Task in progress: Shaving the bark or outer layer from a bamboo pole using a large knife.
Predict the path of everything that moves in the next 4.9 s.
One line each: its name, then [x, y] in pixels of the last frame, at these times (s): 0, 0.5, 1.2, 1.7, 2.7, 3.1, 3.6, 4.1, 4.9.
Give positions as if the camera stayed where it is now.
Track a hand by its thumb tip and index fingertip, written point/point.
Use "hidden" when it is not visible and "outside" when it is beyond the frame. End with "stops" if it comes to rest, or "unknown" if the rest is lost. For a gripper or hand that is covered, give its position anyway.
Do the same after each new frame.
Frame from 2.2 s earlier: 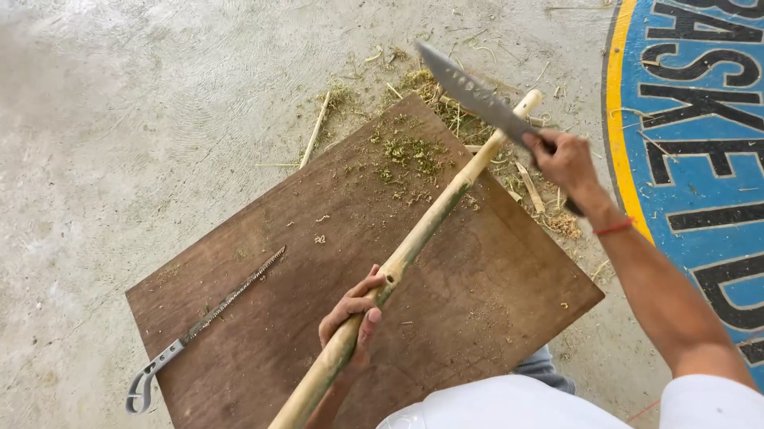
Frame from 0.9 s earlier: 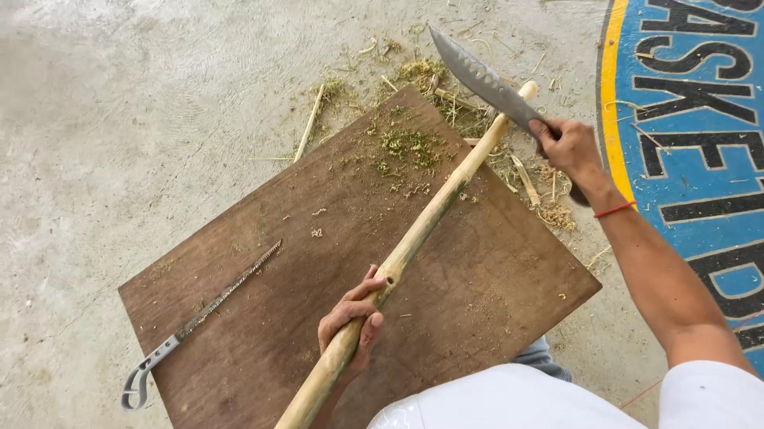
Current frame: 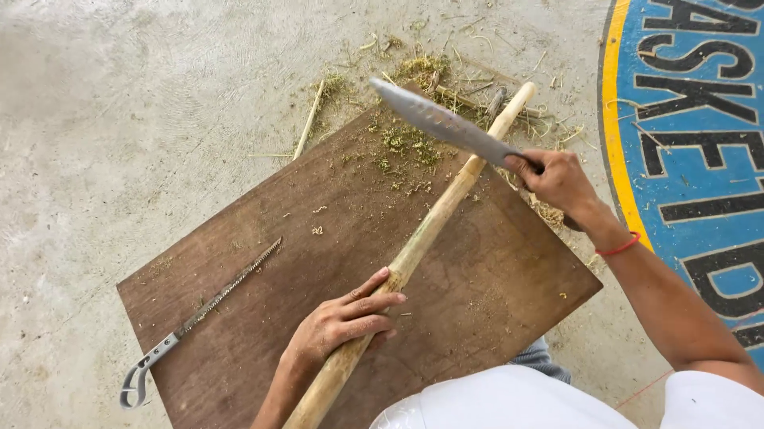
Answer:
bamboo pole: [396, 275] [403, 282] [399, 284] [398, 285] [385, 273] [389, 273] [388, 279] [393, 282] [374, 273]
large knife with perforated blade: [477, 142] [485, 135] [513, 107] [508, 109] [465, 158] [503, 97] [498, 112] [516, 94] [460, 153]
left hand: [387, 335]/[390, 330] [382, 333]/[389, 331] [385, 340]/[393, 337] [385, 339]/[396, 338] [379, 334]/[386, 326] [378, 333]/[390, 329] [374, 337]/[383, 331] [370, 333]/[382, 334] [377, 334]/[372, 325]
right hand: [510, 165]/[510, 165] [515, 155]/[517, 153] [538, 123]/[544, 125] [528, 129]/[534, 135] [510, 174]/[515, 171] [532, 121]/[537, 132] [532, 129]/[538, 138] [541, 108]/[545, 117] [503, 173]/[507, 176]

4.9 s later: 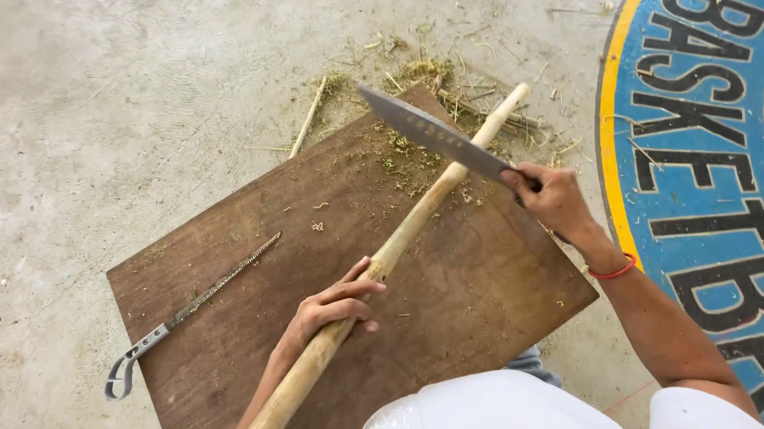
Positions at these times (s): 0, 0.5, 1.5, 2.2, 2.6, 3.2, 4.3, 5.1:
bamboo pole: [377, 269] [368, 268] [360, 263] [362, 266] [376, 269] [376, 269] [377, 276] [369, 270]
large knife with perforated blade: [466, 154] [452, 155] [524, 111] [518, 118] [483, 132] [460, 146] [475, 137] [462, 155]
left hand: [378, 330]/[373, 321] [361, 316]/[357, 313] [343, 303]/[340, 305] [348, 310]/[347, 308] [376, 317]/[365, 314] [374, 318]/[364, 315] [378, 329]/[368, 330] [365, 319]/[358, 317]
right hand: [507, 176]/[510, 179] [494, 175]/[500, 177] [540, 117]/[542, 130] [533, 133]/[529, 150] [520, 160]/[520, 159] [500, 161]/[502, 164] [505, 164]/[510, 174] [504, 181]/[510, 178]

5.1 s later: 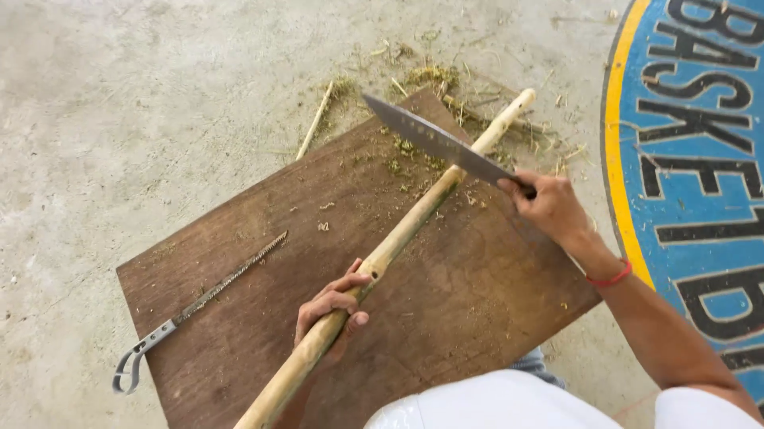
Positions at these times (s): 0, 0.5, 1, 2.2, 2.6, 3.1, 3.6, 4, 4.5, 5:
bamboo pole: [371, 269] [375, 275] [375, 276] [377, 285] [376, 286] [376, 284] [378, 288] [384, 291] [389, 294] [381, 292]
large knife with perforated blade: [463, 157] [472, 150] [505, 125] [480, 143] [497, 131] [502, 119] [493, 124] [489, 136] [493, 135] [496, 134]
left hand: [367, 318]/[360, 316] [375, 322]/[363, 320] [377, 329]/[366, 327] [368, 351]/[372, 340] [369, 350]/[373, 339] [368, 348]/[370, 338] [368, 356]/[373, 345] [369, 350]/[379, 348] [371, 350]/[379, 351] [373, 359]/[378, 348]
right hand: [505, 183]/[511, 180] [508, 179]/[514, 177] [525, 153]/[526, 160] [511, 165]/[514, 171] [526, 147]/[534, 154] [529, 143]/[533, 153] [516, 145]/[519, 150] [512, 157]/[516, 161] [516, 156]/[521, 159] [520, 160]/[521, 167]

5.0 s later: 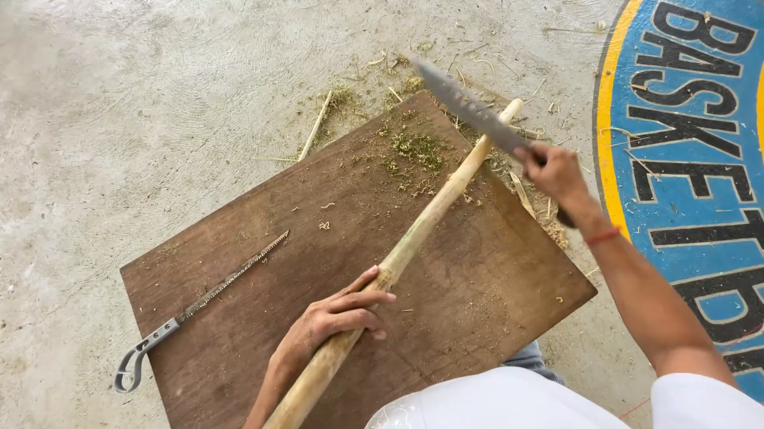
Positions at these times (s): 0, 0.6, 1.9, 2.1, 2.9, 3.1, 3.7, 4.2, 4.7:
bamboo pole: [384, 279] [385, 276] [359, 255] [365, 261] [356, 245] [354, 244] [362, 255] stops
large knife with perforated blade: [494, 130] [505, 115] [481, 136] [464, 159] [513, 113] [472, 145] [478, 146] [542, 117] [517, 123]
left hand: [377, 344]/[382, 333] [377, 342]/[383, 332] [352, 299]/[345, 298] [360, 312]/[352, 306] [333, 281]/[333, 283] [328, 277]/[333, 276] [353, 300]/[349, 298] [362, 317]/[354, 308] [357, 306]/[349, 302]
right hand: [518, 154]/[519, 161] [527, 137]/[528, 141] [513, 160]/[517, 161] [500, 185]/[504, 183] [533, 137]/[537, 142] [506, 170]/[504, 173] [510, 167]/[514, 174] [561, 135]/[562, 145] [537, 146]/[542, 154]

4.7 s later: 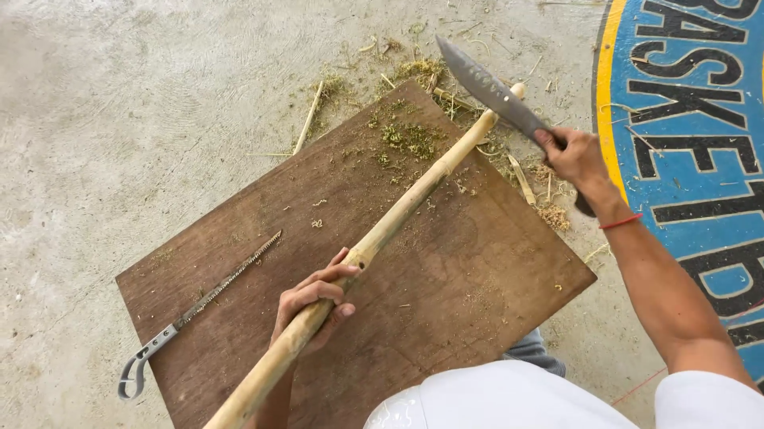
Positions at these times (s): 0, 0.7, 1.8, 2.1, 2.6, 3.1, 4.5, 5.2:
bamboo pole: [357, 260] [341, 248] [336, 237] [332, 239] [335, 241] [356, 254] [387, 247] [399, 253]
large knife with perforated blade: [513, 111] [473, 144] [500, 130] [500, 125] [539, 112] [527, 128] [530, 113] [482, 147]
left hand: [354, 309]/[346, 304] [312, 273]/[318, 273] [286, 249]/[303, 255] [286, 255]/[293, 254] [316, 269]/[306, 259] [334, 310]/[330, 302] [337, 326]/[336, 325] [368, 338]/[360, 334]
right hand: [535, 135]/[541, 142] [508, 163]/[515, 171] [524, 153]/[525, 158] [525, 147]/[530, 161] [558, 137]/[557, 152] [550, 152]/[549, 154] [548, 134]/[547, 144] [517, 170]/[523, 171]

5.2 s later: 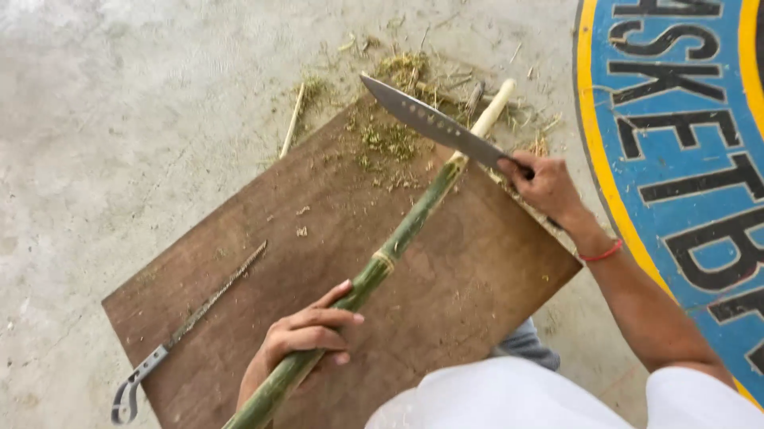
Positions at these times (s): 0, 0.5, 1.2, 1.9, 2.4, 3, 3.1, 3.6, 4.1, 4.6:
bamboo pole: [382, 262] [376, 263] [378, 268] [306, 258] [316, 285] [349, 278] [352, 287] [358, 278] [358, 283] [360, 295]
large knife with perforated blade: [466, 143] [467, 142] [490, 133] [443, 131] [446, 105] [458, 111] [463, 104] [455, 134] [468, 126] [478, 122]
left hand: [354, 351]/[346, 347] [346, 354]/[335, 349] [334, 362]/[335, 356] [336, 241]/[335, 234] [337, 267]/[338, 263] [384, 268]/[378, 265] [392, 274]/[388, 267] [395, 278]/[388, 273] [395, 280]/[386, 278] [386, 303]/[389, 295]
right hand: [502, 165]/[508, 165] [504, 165]/[508, 167] [520, 153]/[520, 153] [486, 153]/[495, 155] [473, 121]/[481, 124] [487, 133]/[492, 139] [487, 124]/[495, 127] [497, 145]/[491, 138] [497, 138]/[502, 140] [508, 136]/[505, 126]

